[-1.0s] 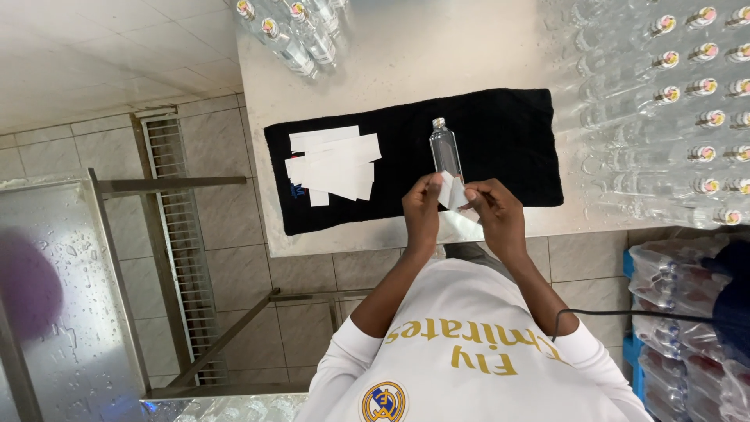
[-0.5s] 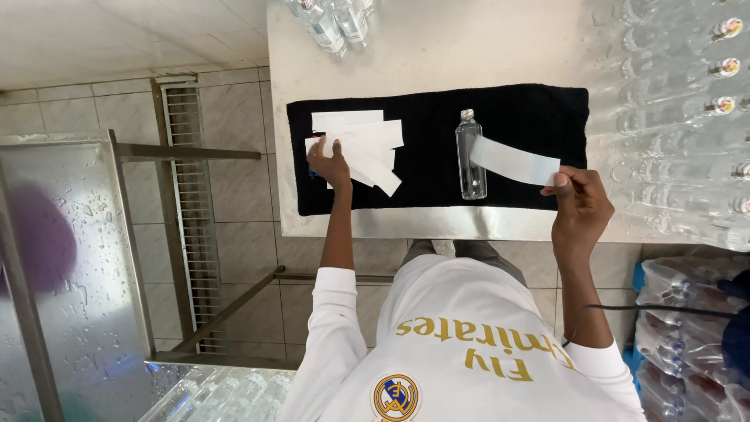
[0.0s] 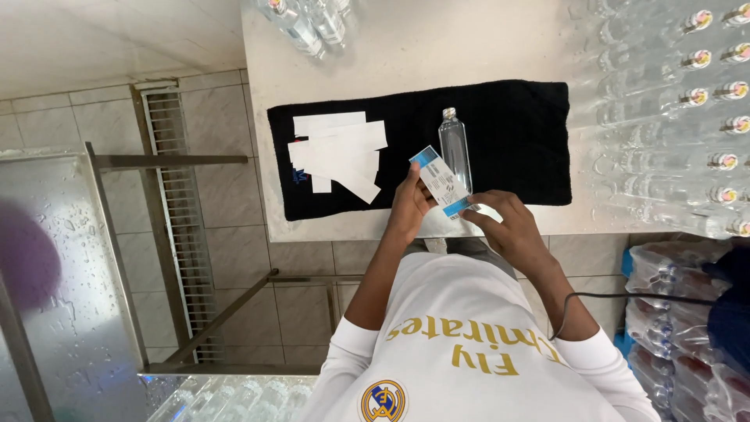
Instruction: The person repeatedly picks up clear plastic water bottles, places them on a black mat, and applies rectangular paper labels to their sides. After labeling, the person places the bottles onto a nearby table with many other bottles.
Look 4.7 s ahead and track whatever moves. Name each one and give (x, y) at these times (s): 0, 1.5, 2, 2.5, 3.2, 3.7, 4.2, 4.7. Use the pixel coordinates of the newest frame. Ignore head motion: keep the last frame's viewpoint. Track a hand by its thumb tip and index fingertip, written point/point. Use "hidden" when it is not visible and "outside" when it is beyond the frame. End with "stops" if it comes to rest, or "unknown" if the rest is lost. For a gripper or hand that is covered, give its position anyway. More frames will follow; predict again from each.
clear plastic water bottle: (455, 152) (455, 152) (455, 152) (455, 152) (427, 177) (439, 179) (505, 164) (467, 201)
blue and white printed label: (441, 182) (458, 181) (457, 180) (456, 180) (457, 183) (457, 193) (456, 155) (440, 187)
left hand: (415, 161)/(436, 168) (441, 189)/(428, 185) (442, 185)/(433, 187) (445, 181)/(436, 182) (420, 157)/(401, 154) (446, 163)/(425, 150) (481, 198)/(461, 171) (449, 211)/(440, 168)
right hand: (475, 215)/(462, 213) (477, 172)/(478, 176) (475, 172)/(478, 177) (467, 175)/(474, 179) (453, 205)/(490, 163) (447, 219)/(464, 171) (471, 169)/(495, 148) (435, 220)/(457, 179)

